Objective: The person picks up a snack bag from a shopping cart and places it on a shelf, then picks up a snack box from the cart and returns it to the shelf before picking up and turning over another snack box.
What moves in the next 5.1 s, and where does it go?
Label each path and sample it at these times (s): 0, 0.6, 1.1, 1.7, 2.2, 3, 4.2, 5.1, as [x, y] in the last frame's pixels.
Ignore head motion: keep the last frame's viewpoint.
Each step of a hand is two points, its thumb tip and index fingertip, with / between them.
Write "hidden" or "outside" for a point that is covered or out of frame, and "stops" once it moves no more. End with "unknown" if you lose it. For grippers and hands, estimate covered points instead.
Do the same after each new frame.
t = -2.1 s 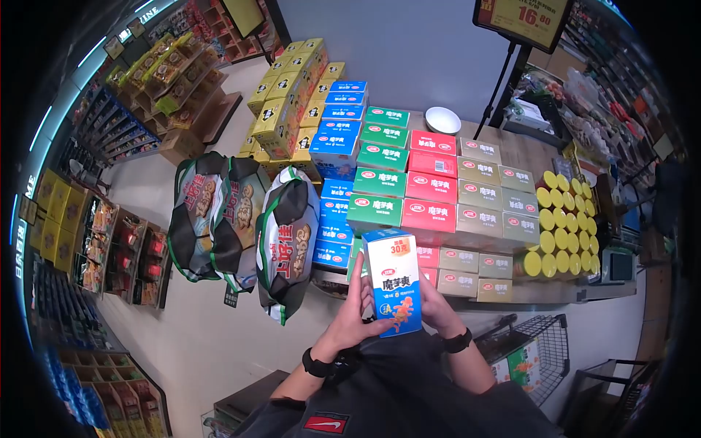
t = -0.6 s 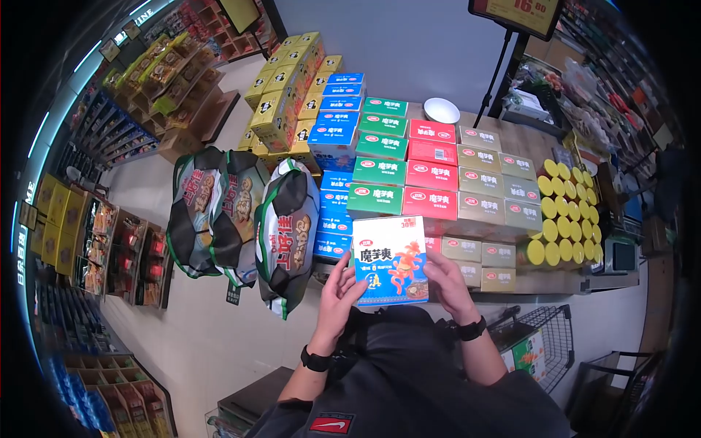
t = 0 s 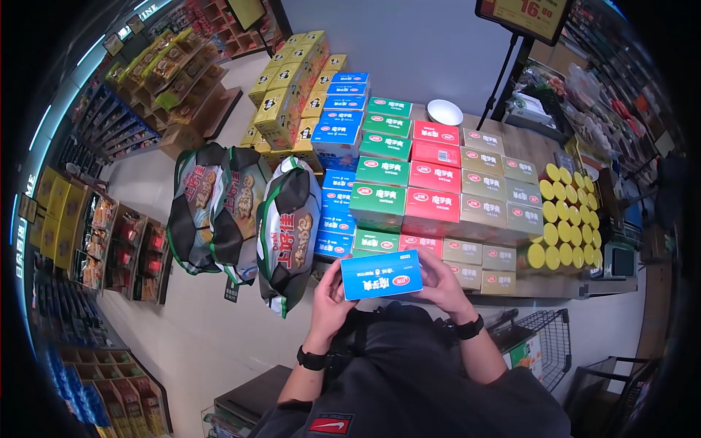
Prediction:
blue and white snack box: [381, 276] [384, 284] [394, 278] [393, 275] [393, 276] [401, 273] [409, 275] [403, 246]
left hand: [358, 299]/[345, 256] [352, 289]/[353, 253] [347, 274]/[362, 266] [349, 268]/[367, 272] [355, 273]/[369, 263] [358, 292]/[339, 246] [371, 277]/[361, 242] [374, 279]/[361, 236]
right hand: [412, 296]/[412, 248] [419, 283]/[423, 237] [434, 250]/[430, 256] [433, 255]/[424, 273] [434, 270]/[432, 241] [416, 269]/[406, 257] [410, 271]/[376, 299] [424, 277]/[426, 237]

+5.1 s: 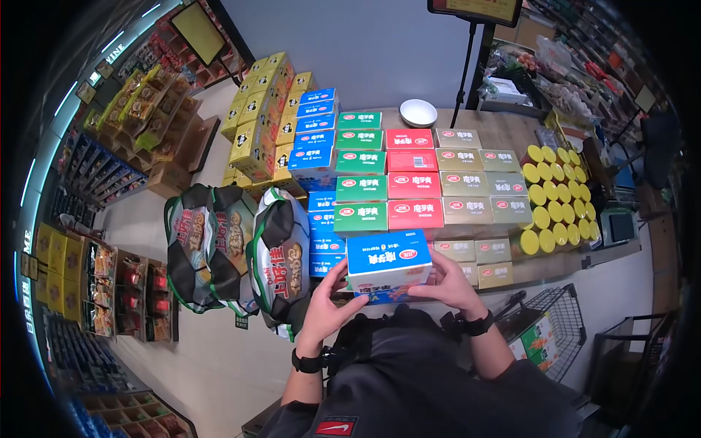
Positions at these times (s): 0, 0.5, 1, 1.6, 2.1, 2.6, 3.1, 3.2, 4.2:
blue and white snack box: [388, 264] [364, 273] [316, 241] [289, 176] [291, 180] [306, 185] [312, 184] stops
left hand: [365, 299]/[347, 259] [335, 310]/[319, 267] [270, 269]/[252, 222] [256, 198]/[255, 167] [251, 182]/[260, 171] [278, 180]/[271, 167] [268, 190]/[272, 181] [255, 205]/[263, 193] [358, 397]/[370, 380]
right hand: [412, 290]/[410, 251] [387, 296]/[384, 240] [343, 266]/[328, 204] [296, 193]/[291, 152] [296, 196]/[290, 158] [315, 195]/[312, 168] [328, 204]/[325, 181] [320, 222]/[322, 197] [366, 373]/[376, 353]

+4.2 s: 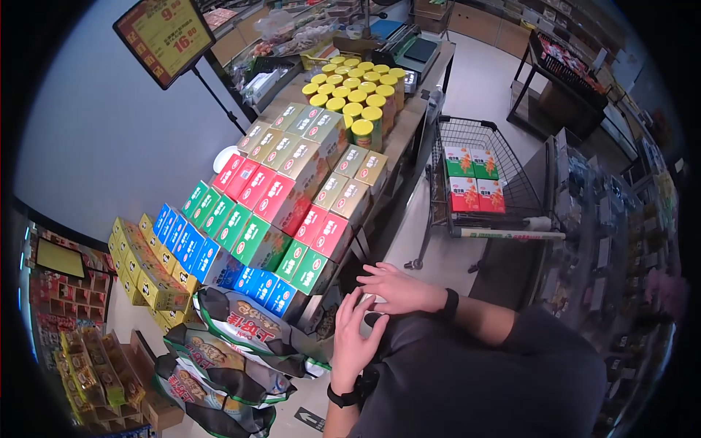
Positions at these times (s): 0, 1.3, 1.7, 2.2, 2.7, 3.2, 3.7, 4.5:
green and white snack box: [485, 164] [485, 164] [485, 164] [485, 164] [479, 167] [481, 169] [485, 165] [426, 180]
left hand: [386, 319]/[373, 298] [472, 248]/[478, 213] [467, 220]/[459, 199] [478, 161]/[460, 153] [482, 135]/[475, 143] [487, 149]/[481, 140] [492, 144]/[483, 137] [432, 175]/[415, 170]
right hand: [377, 308]/[362, 289] [515, 246]/[522, 228] [491, 209]/[498, 195] [504, 167]/[510, 161] [496, 166]/[499, 171] [494, 168]/[494, 174] [500, 168]/[499, 171] [461, 165]/[455, 159]

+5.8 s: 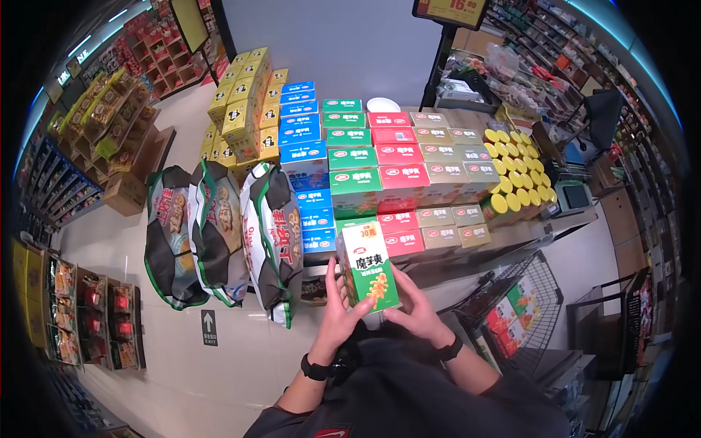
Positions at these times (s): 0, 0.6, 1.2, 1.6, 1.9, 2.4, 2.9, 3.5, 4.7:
green and white snack box: [368, 266] [401, 283] [386, 265] [384, 274] [391, 271] [393, 276] [414, 300] [398, 283] [395, 293]
left hand: [372, 300]/[331, 261] [395, 321]/[359, 260] [368, 287]/[337, 255] [364, 294]/[338, 260] [369, 292]/[341, 259] [397, 301]/[356, 257] [405, 325]/[385, 267] [377, 298]/[360, 269] [373, 319]/[363, 274]
right hand: [385, 311]/[391, 262] [420, 267]/[386, 268] [423, 282]/[409, 260] [409, 295]/[397, 267] [413, 295]/[408, 266] [411, 306]/[410, 272] [431, 284]/[406, 276] [429, 286]/[414, 267] [429, 311]/[429, 267]

